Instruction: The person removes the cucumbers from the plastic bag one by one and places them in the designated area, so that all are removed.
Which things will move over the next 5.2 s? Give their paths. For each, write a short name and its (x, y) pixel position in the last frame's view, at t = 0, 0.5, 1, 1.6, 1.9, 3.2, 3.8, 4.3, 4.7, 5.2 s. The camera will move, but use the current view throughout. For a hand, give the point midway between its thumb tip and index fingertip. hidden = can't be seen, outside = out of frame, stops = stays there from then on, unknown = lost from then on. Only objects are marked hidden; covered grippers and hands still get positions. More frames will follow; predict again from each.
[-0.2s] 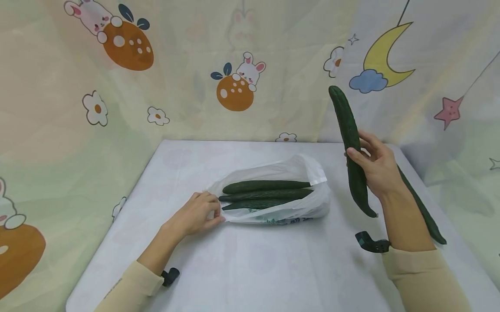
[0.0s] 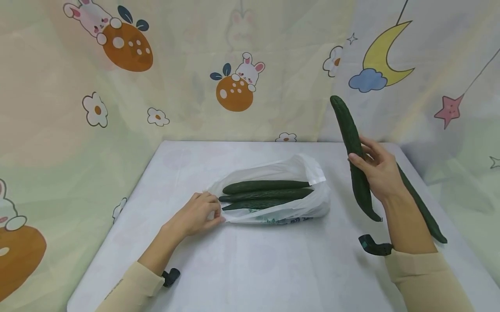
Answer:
cucumber with a curved tip: (355, 159) (364, 176) (372, 182) (374, 186) (375, 189) (374, 191) stops
right hand: (356, 147) (364, 161) (371, 167) (375, 174) (377, 176) (372, 176) (365, 167) (357, 160) (337, 151) (309, 143)

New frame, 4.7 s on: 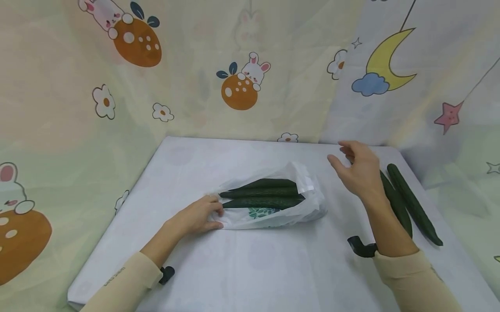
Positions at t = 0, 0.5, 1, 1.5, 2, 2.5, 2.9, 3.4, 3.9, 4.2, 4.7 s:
right hand: (339, 150) (313, 142) (281, 143) (261, 149) (253, 162) (260, 177) (266, 187) (272, 194) (275, 200) (273, 204) (271, 208)

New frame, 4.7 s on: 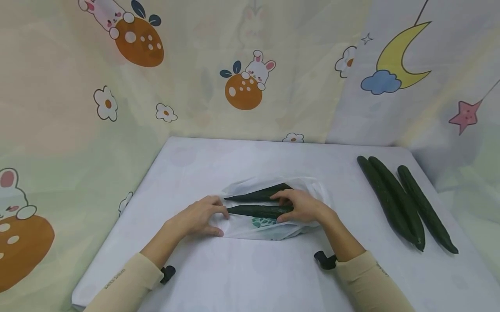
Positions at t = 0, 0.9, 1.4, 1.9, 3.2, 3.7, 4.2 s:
thick dark green cucumber: (269, 211) (268, 215) (268, 205) (266, 192) (271, 159) (291, 135) (307, 136)
right hand: (276, 211) (272, 220) (275, 211) (273, 200) (276, 164) (294, 143) (310, 137)

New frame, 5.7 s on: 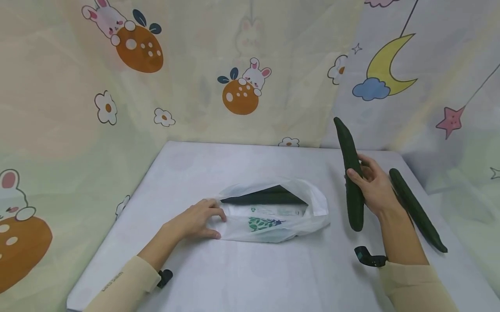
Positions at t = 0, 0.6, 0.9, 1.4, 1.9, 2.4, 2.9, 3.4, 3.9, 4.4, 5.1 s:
thick dark green cucumber: (352, 173) (352, 187) (352, 190) (355, 193) (353, 197) stops
right hand: (355, 163) (353, 174) (353, 177) (355, 177) (352, 182) (354, 183) (357, 182) (356, 172) (343, 161) (333, 150) (303, 140)

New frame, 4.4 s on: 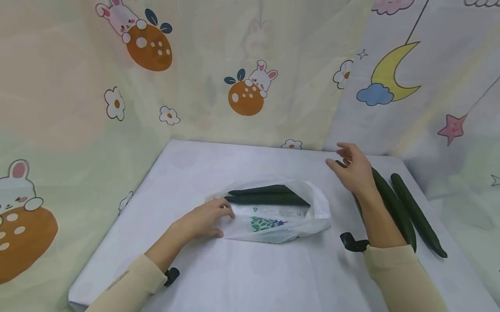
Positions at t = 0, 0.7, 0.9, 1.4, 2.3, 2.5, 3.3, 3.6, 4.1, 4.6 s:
right hand: (337, 152) (308, 141) (292, 147) (261, 169) (245, 201) (248, 203) (250, 208) (252, 208) (253, 206) (252, 204)

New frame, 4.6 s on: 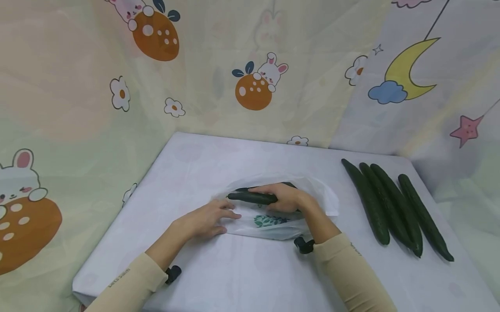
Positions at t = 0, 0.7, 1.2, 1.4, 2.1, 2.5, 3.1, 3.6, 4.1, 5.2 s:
slender dark green cucumber: (271, 200) (268, 199) (267, 192) (268, 189) (274, 173) (274, 169) (272, 165) (278, 156) (307, 162) (353, 183)
right hand: (258, 201) (256, 199) (257, 191) (257, 186) (266, 166) (263, 156) (262, 152) (271, 139) (300, 140) (351, 155)

